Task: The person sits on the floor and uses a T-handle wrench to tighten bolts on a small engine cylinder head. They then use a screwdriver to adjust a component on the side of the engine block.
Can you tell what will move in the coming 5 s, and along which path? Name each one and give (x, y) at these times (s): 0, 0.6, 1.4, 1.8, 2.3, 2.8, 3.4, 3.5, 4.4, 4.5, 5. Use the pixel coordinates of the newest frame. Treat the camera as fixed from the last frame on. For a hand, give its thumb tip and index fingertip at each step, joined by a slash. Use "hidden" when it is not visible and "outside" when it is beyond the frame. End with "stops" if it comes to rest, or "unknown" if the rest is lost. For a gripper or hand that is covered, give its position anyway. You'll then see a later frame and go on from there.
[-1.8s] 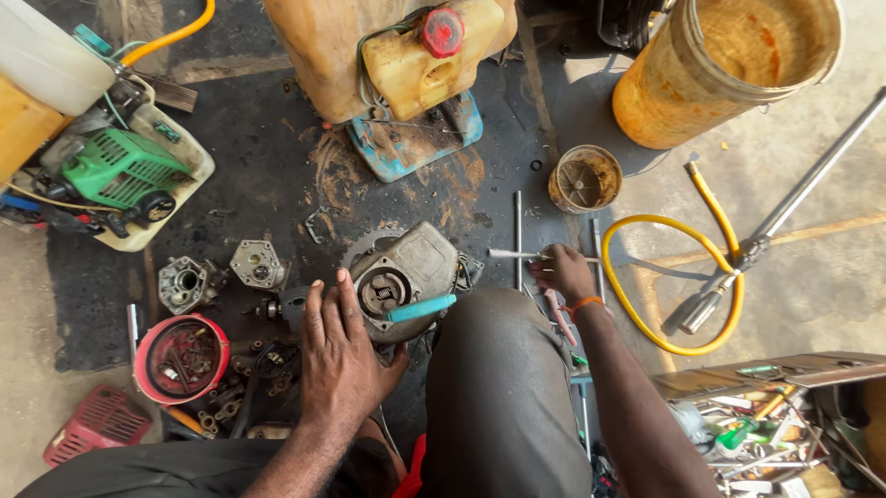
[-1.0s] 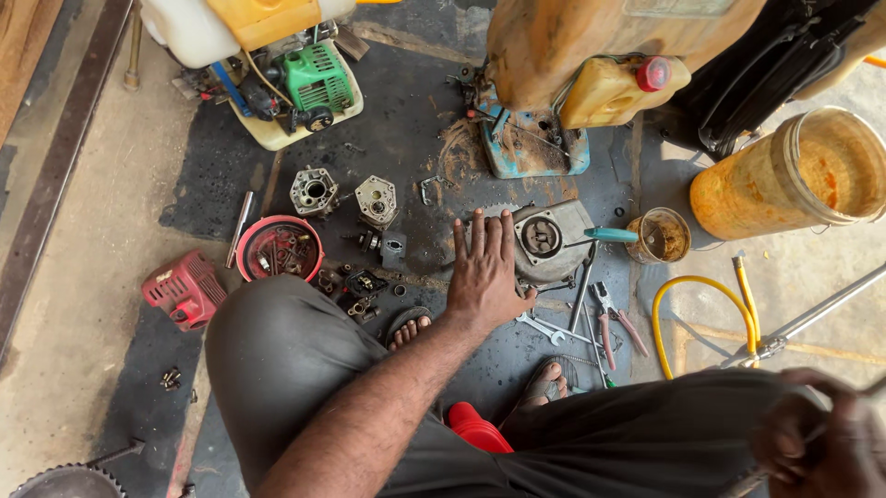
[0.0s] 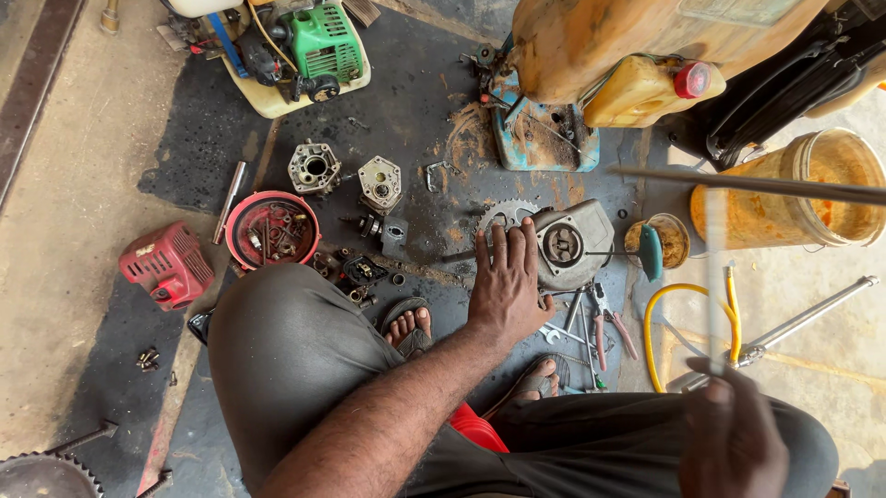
steel T-handle socket wrench: (716, 249) (767, 262) (625, 291) (626, 291) (667, 281) (849, 281) (706, 265) (681, 278) (629, 291) (694, 290) (836, 195)
right hand: (719, 391)/(704, 374) (713, 395)/(704, 376) (641, 413)/(636, 392) (645, 407)/(632, 389) (667, 409)/(653, 389) (686, 392)/(680, 368) (695, 399)/(683, 374) (678, 413)/(666, 385) (668, 415)/(667, 385) (690, 429)/(693, 395) (802, 421)/(799, 388)

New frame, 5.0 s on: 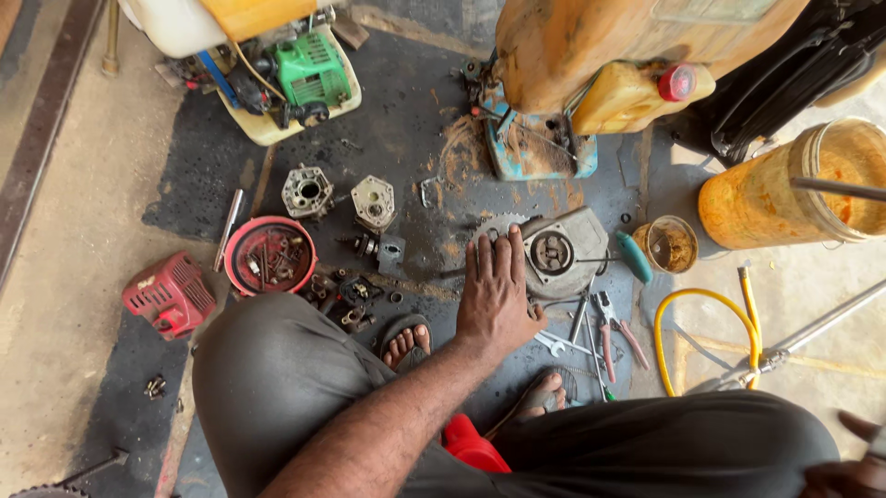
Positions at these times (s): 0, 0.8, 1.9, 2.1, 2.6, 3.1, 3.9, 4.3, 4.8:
steel T-handle socket wrench: (844, 190) (684, 360) (691, 343) stops
large teal T-handle wrench: hidden hidden (592, 423) (629, 406) (788, 332) (815, 195) (794, 193) (764, 204) (744, 207)
grey metal engine block: (562, 255) (550, 289) (516, 253) (538, 261) (558, 261) (566, 259) (565, 259) (562, 260) (558, 259)
left hand: (535, 306)/(507, 226) (531, 346)/(491, 265) (498, 314)/(475, 227) (506, 318)/(491, 227) (528, 321)/(509, 228) (532, 318)/(515, 228) (536, 312)/(514, 233) (534, 318)/(511, 243) (535, 319)/(507, 244)
right hand: (825, 432)/(821, 396) (654, 384)/(674, 384) (574, 424)/(598, 425) (587, 418)/(616, 415) outside/(866, 379) (873, 179)/(786, 238) (856, 188)/(822, 186) (824, 187)/(795, 207) (827, 187)/(775, 202)

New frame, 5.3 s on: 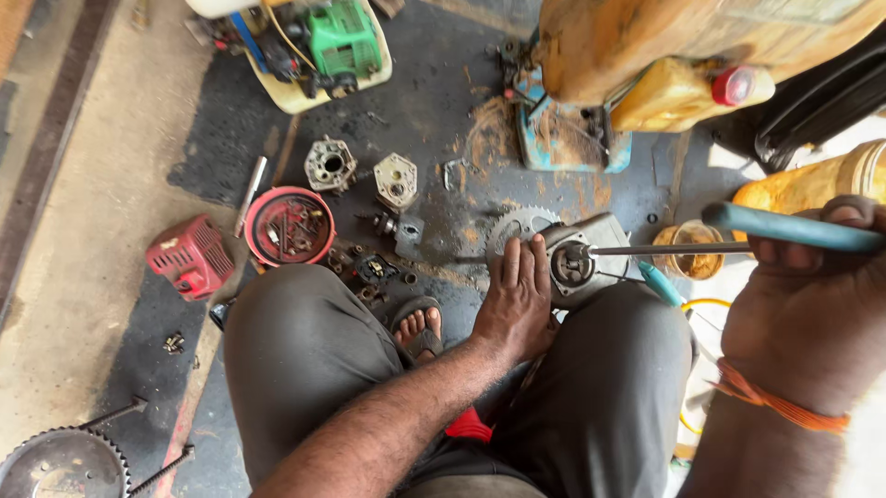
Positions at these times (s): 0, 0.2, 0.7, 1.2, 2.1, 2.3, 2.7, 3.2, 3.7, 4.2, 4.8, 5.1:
large teal T-handle wrench: (803, 235) (795, 252) (786, 207) (772, 191) (777, 237) (763, 239) (765, 293) (780, 276) (774, 249) (810, 245) (774, 262) (736, 217)
grey metal engine block: (583, 260) (583, 262) (576, 250) (574, 246) (564, 258) (565, 259) (568, 261) (564, 268) (561, 252) (544, 289) (549, 286) (551, 284)
left hand: (550, 317)/(531, 239) (553, 320)/(529, 245) (542, 311)/(524, 227) (557, 209)/(527, 203) (612, 206)/(588, 201) (614, 223)/(589, 209) (603, 219)/(578, 204) (594, 218)/(590, 224) (580, 199)/(574, 204) (532, 217)/(502, 239) (511, 329)/(543, 222) (543, 327)/(522, 214)
right hand: outside/(843, 260) outside/(858, 257) (859, 188)/(826, 205) (871, 165)/(818, 182) (854, 171)/(864, 165) (837, 189)/(848, 175) (816, 232)/(835, 222) (819, 187)/(832, 190) (847, 179)/(813, 155) (772, 224)/(696, 197) (728, 257)/(660, 228) (700, 224)/(695, 153)

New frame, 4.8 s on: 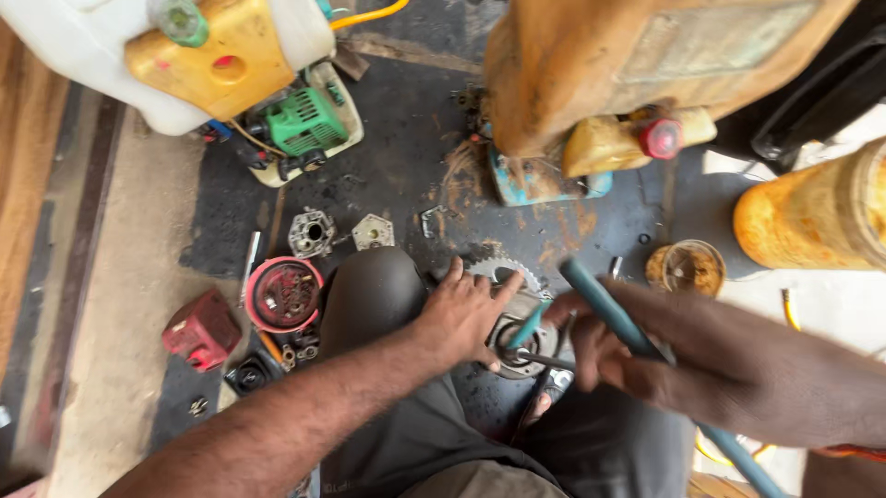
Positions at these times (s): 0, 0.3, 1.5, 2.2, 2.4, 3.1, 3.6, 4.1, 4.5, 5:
large teal T-handle wrench: (651, 362) (617, 314) (667, 458) (685, 452) (654, 405) (748, 294) (765, 371) (712, 396) (737, 367) (735, 359)
grey metal engine block: (518, 336) (517, 335) hidden (520, 351) (520, 361) (524, 336) (531, 337) (525, 341) (533, 329) (531, 334)
left hand: (487, 378)/(511, 269) (516, 377)/(489, 264) (673, 356)/(628, 239) (572, 300)/(560, 263) (551, 323)/(514, 304) (556, 287)/(527, 272) (679, 226)/(678, 226) (566, 297)/(539, 274) (578, 280)/(547, 270) (588, 231)/(581, 227)
right hand: (600, 362)/(554, 321) (585, 321)/(572, 252) (623, 492)/(646, 389) (640, 389)/(693, 411) (629, 374)/(677, 392) (848, 344)/(750, 223) outside/(772, 389) (797, 365)/(706, 391) (809, 341)/(729, 366) (778, 305)/(762, 265)

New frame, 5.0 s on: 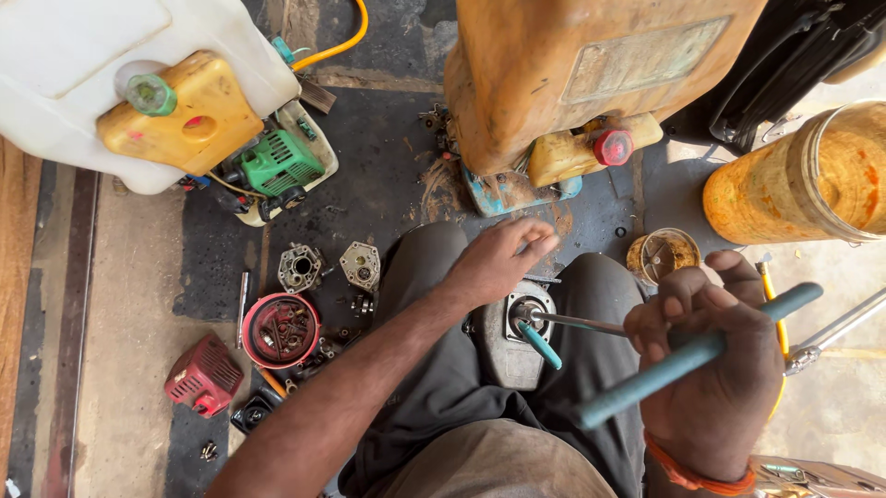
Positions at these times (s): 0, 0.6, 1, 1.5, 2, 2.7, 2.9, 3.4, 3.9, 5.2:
large teal T-handle wrench: (696, 351) (712, 357) (724, 301) (700, 304) (712, 299) (776, 236) (701, 244) (672, 289) (706, 297) (731, 289)
left hand: (558, 239)/(553, 235) (818, 361)/(797, 274) (767, 301)/(758, 243) (712, 259)/(711, 214) (769, 289)/(770, 254) (772, 319)/(756, 266) (722, 309)/(656, 195) (608, 317)/(546, 222) (601, 312)/(605, 293) (657, 244)/(678, 228)
right hand: (727, 299)/(711, 262) (750, 273)/(729, 252) (731, 269)/(716, 250) (724, 274)/(719, 259) (734, 285)/(726, 268) (721, 255)/(752, 259) (676, 230)/(687, 223) (644, 273)/(629, 227) (804, 205)/(690, 270) (796, 258)/(772, 252)

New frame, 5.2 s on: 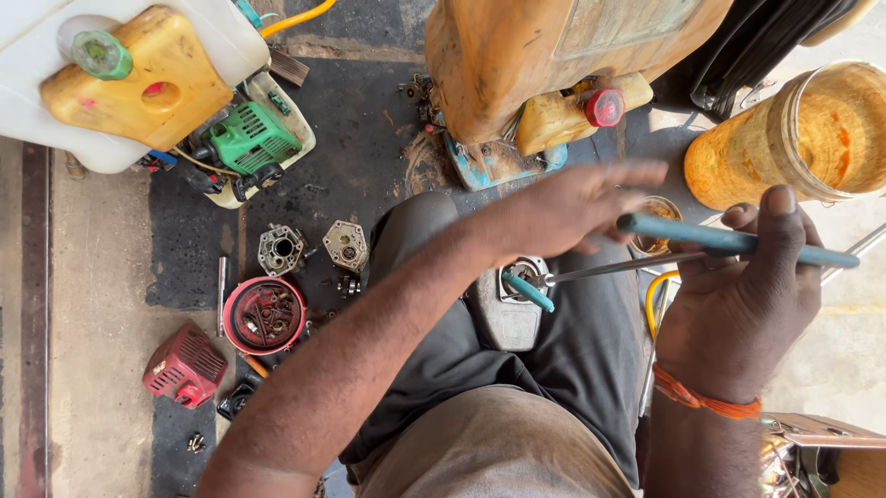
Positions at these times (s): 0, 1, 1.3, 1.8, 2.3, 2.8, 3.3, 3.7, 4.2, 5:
large teal T-handle wrench: (727, 245) (716, 248) (678, 248) (672, 270) (702, 310) (693, 203) (597, 243) (651, 165) (674, 222) (667, 259)
grey metal engine block: (512, 304) (512, 304) (512, 304) (528, 293) (527, 302) (509, 287) (513, 262) (508, 270) (511, 275) (513, 265)
left hand: (653, 204)/(671, 189) (830, 264)/(762, 260) (769, 217)/(651, 134) (517, 248)/(507, 223) (510, 279)/(497, 250) (482, 241)/(469, 221) (486, 218)/(480, 192) (479, 230)/(473, 204) (475, 237)/(485, 210) (536, 291)/(471, 215)
right hand: (793, 210)/(767, 206) (792, 228)/(737, 209) (643, 235)/(636, 206) (593, 271)/(587, 226) (797, 290)/(719, 292) (718, 172)/(697, 206) (619, 170)/(587, 188) (672, 147)/(617, 154) (695, 256)/(704, 197) (759, 238)/(678, 269)

